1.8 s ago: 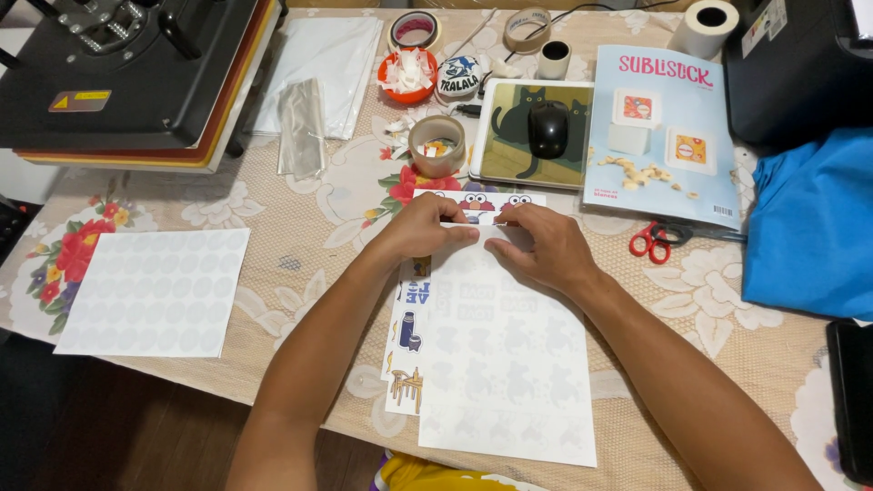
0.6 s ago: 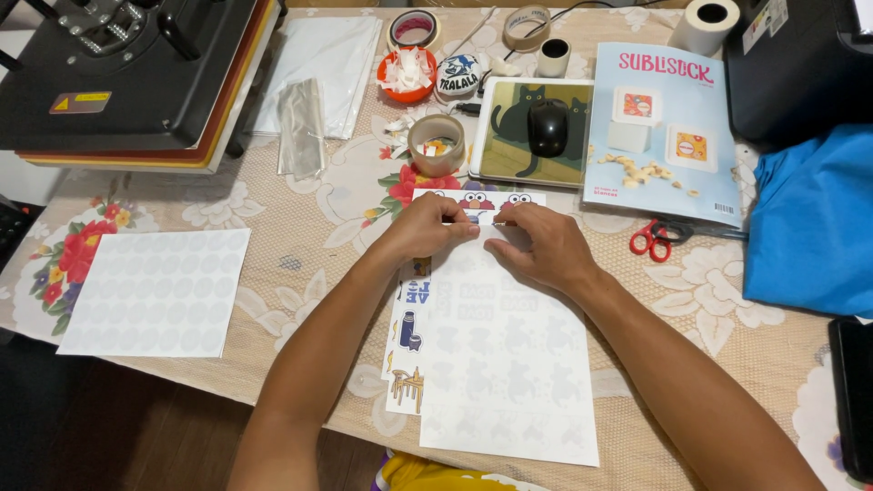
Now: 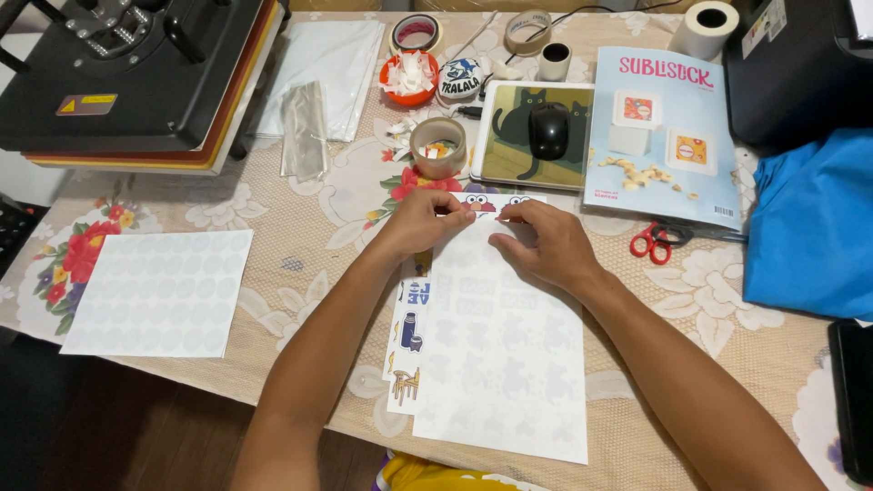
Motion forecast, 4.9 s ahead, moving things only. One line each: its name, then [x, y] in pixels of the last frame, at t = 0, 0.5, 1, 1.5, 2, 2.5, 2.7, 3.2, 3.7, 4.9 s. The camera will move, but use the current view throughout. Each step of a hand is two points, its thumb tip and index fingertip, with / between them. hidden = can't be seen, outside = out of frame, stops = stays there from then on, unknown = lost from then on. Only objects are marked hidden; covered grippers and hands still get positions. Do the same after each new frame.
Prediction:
white transfer sheet with faint printed designs: [501, 337] [490, 250] [457, 214] [256, 294] [188, 302] stops
sticker sheet with cookies, robots and thermos designs: [408, 333] [408, 333] [408, 333] [408, 333] [408, 333] [467, 326] [468, 327] [468, 326] [469, 325] [482, 340]
left hand: [473, 215]/[468, 219] [366, 163]/[436, 213] [361, 251]/[365, 208] [173, 271]/[169, 241] [149, 240]/[117, 234] [397, 237]/[406, 224] [403, 232]/[407, 225] [405, 227]/[401, 226] [431, 223]/[420, 202] [467, 222]/[454, 213]
right hand: [497, 235]/[498, 214] [581, 155]/[584, 144] [585, 165]/[586, 150] [497, 312]/[491, 295] [521, 284]/[535, 261] [515, 266]/[533, 236] [517, 264]/[533, 238] [519, 263]/[533, 240] [520, 262]/[536, 237] [625, 239]/[624, 212]

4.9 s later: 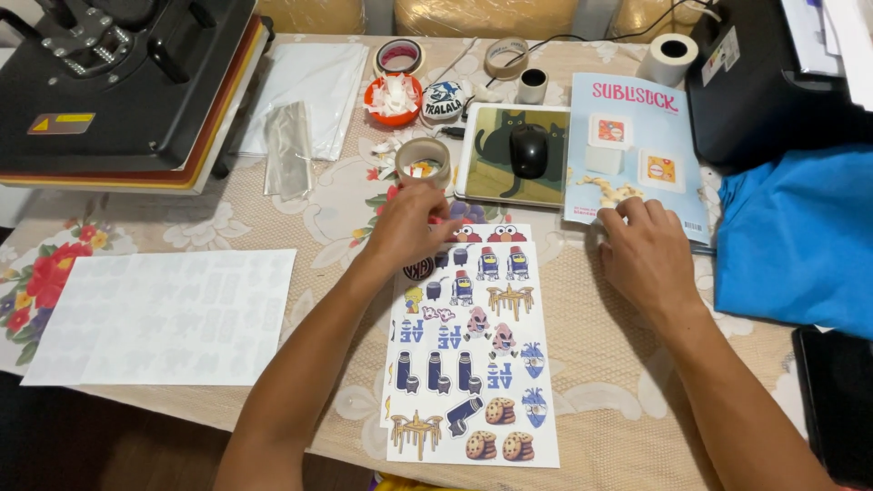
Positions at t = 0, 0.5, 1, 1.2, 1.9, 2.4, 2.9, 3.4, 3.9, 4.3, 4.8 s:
light blue Sublistick paper pack: [633, 151] [641, 151] [645, 153] stops
left hand: [457, 229]/[444, 221] [572, 236]/[579, 180] [588, 221]/[575, 177] [592, 219]/[576, 179] [593, 221]/[576, 186] [585, 219]/[576, 183] [591, 218]/[575, 179] [586, 196]/[578, 188] [586, 201]/[580, 192] [588, 198]/[580, 186] [575, 203]/[576, 186]
right hand: [606, 244]/[605, 218] [643, 216]/[634, 215] [621, 217]/[618, 211] [625, 213]/[625, 212] [633, 212]/[640, 209] [612, 211]/[613, 210] [625, 208]/[621, 210] [638, 209]/[628, 216] [621, 211]/[627, 223] [623, 205]/[623, 218] [618, 204]/[622, 211]

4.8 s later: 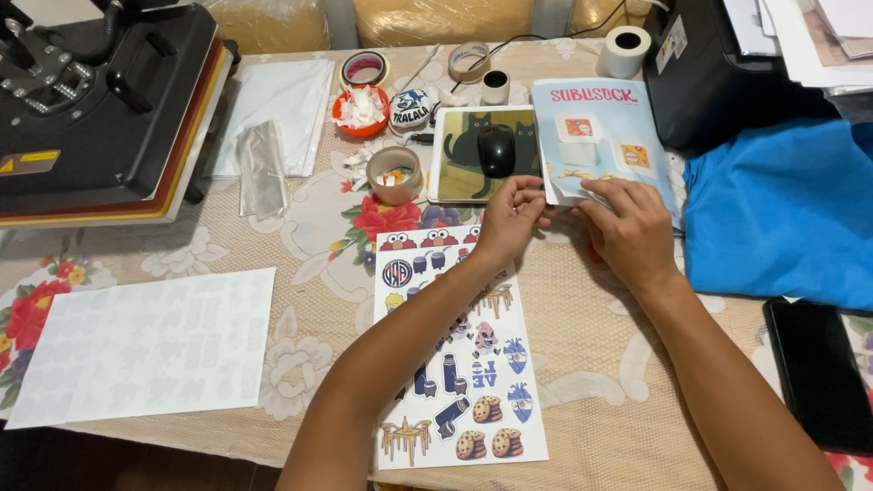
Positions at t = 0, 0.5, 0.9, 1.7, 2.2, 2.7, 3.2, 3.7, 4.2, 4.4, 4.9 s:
blank glossy white sheet: hidden hidden hidden hidden hidden hidden [581, 239] [567, 333] [505, 323] [471, 319] [417, 315]
light blue Sublistick paper pack: [603, 143] [602, 146] [604, 147] [601, 146] [601, 146] [602, 146] [596, 145] [564, 163] stops
left hand: [541, 201]/[540, 184] [544, 201]/[541, 184] [544, 205]/[539, 185] [562, 212]/[536, 180] [582, 211]/[553, 181] [603, 217]/[580, 205] [578, 200]/[579, 200] [503, 191]/[534, 205] [398, 247]/[440, 236] [405, 271]/[411, 263] [340, 293]/[331, 281]
right hand: [580, 199]/[583, 206] [579, 201]/[581, 205] [582, 200]/[584, 203] [602, 205]/[603, 208] [615, 199]/[619, 207] [623, 197]/[626, 205] [613, 256]/[606, 247] [661, 466]/[612, 409] [554, 449]/[530, 425] [527, 450]/[501, 424] [513, 428]/[508, 359]

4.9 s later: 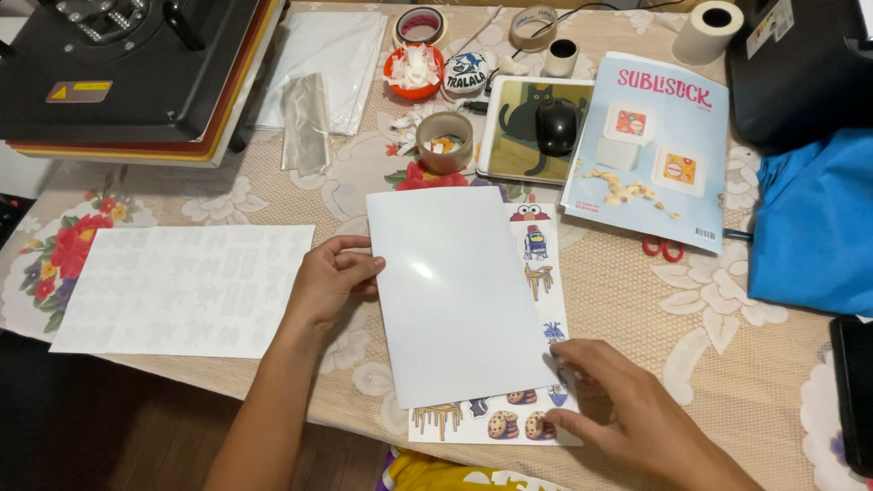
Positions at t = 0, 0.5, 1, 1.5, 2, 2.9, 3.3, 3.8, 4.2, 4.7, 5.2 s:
sticker sheet with cookies, robots and thermos designs: [544, 316] [544, 316] [480, 330] [500, 310] [570, 270] [567, 253] [503, 279] [567, 258] [535, 358] [453, 318] [452, 263]
blank glossy white sheet: [457, 292] [409, 294] [371, 307] [385, 297] [400, 290] [415, 282] [378, 281] [417, 288] [435, 323] [385, 400] [376, 355]
left hand: [382, 261]/[373, 248] [332, 257]/[339, 242] [292, 271]/[300, 251] [307, 271]/[284, 232] [327, 267]/[326, 222] [354, 247]/[359, 221] [358, 235]/[365, 220] [358, 242]/[367, 229] [375, 253]/[392, 229] [390, 251]/[396, 251] [407, 229]/[395, 230]
right hand: [551, 417]/[550, 347] [545, 349]/[549, 298] [521, 297]/[526, 222] [551, 233]/[553, 200] [647, 169]/[648, 157] [665, 137]/[661, 96] [589, 171]/[580, 146] [653, 136]/[666, 101] [433, 196]/[381, 96] [371, 231]/[369, 178] [513, 225]/[542, 178]

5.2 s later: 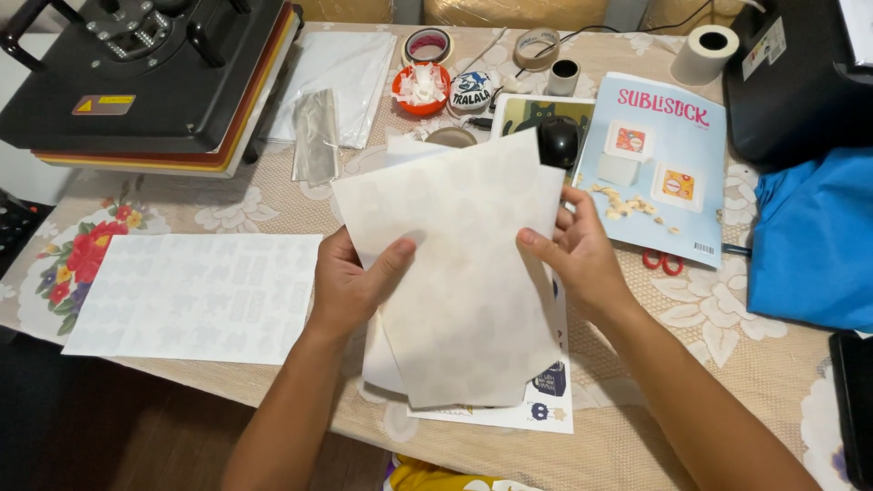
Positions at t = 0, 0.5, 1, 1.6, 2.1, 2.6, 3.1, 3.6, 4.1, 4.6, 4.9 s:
sticker sheet with cookies, robots and thermos designs: [458, 273] [507, 240] [517, 248] [521, 249] [523, 303] [508, 306] [507, 310] stops
left hand: [416, 238]/[403, 240] [431, 218]/[400, 195] [443, 236]/[375, 170] [454, 238]/[408, 181] [453, 213]/[439, 180] [456, 216]/[442, 188] [456, 216]/[439, 195] [436, 215]/[436, 209] [443, 217]/[437, 195] [450, 207]/[450, 184] [452, 212]/[457, 203]
right hand: [519, 236]/[548, 192] [578, 227]/[640, 138] [582, 239]/[698, 158] [581, 242]/[697, 159] [566, 227]/[606, 157] [541, 234]/[563, 184] [539, 231]/[556, 196] [547, 229]/[569, 192] [550, 228]/[578, 188] [561, 223]/[580, 199] [556, 226]/[574, 202]

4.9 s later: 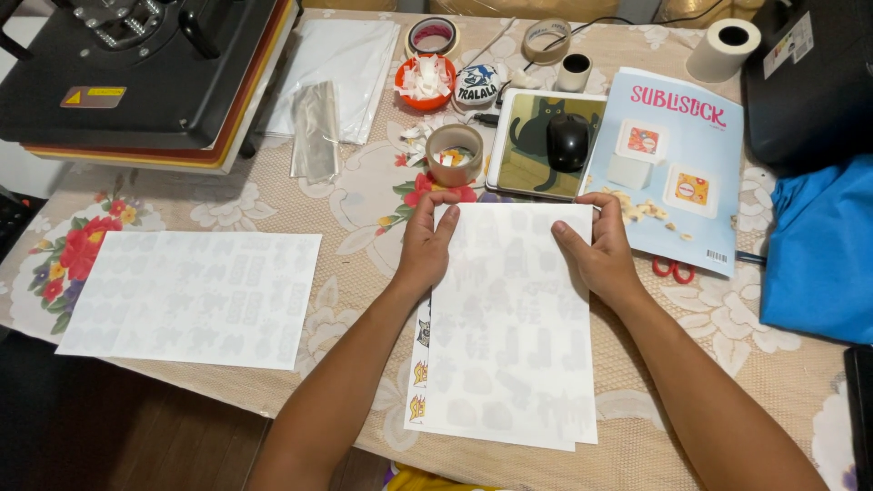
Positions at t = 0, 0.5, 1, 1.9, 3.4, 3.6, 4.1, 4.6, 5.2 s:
sticker sheet with cookies, robots and thermos designs: [511, 315] [513, 311] [513, 312] [514, 316] [512, 321] [512, 320] [511, 322] [503, 334] [503, 340]
left hand: [453, 210]/[458, 200] [445, 210]/[453, 202] [446, 210]/[454, 203] [447, 210]/[454, 205] [451, 215]/[443, 200] [450, 219]/[439, 205] [452, 217]/[449, 209] [464, 225]/[461, 214] [460, 234]/[457, 223]
right hand: [561, 225]/[579, 200] [565, 227]/[590, 199] [567, 221]/[586, 199] [583, 205]/[591, 202] [564, 223]/[584, 202] [567, 222]/[586, 202] [569, 222]/[585, 202] [521, 240]/[530, 227] [512, 252]/[519, 250]

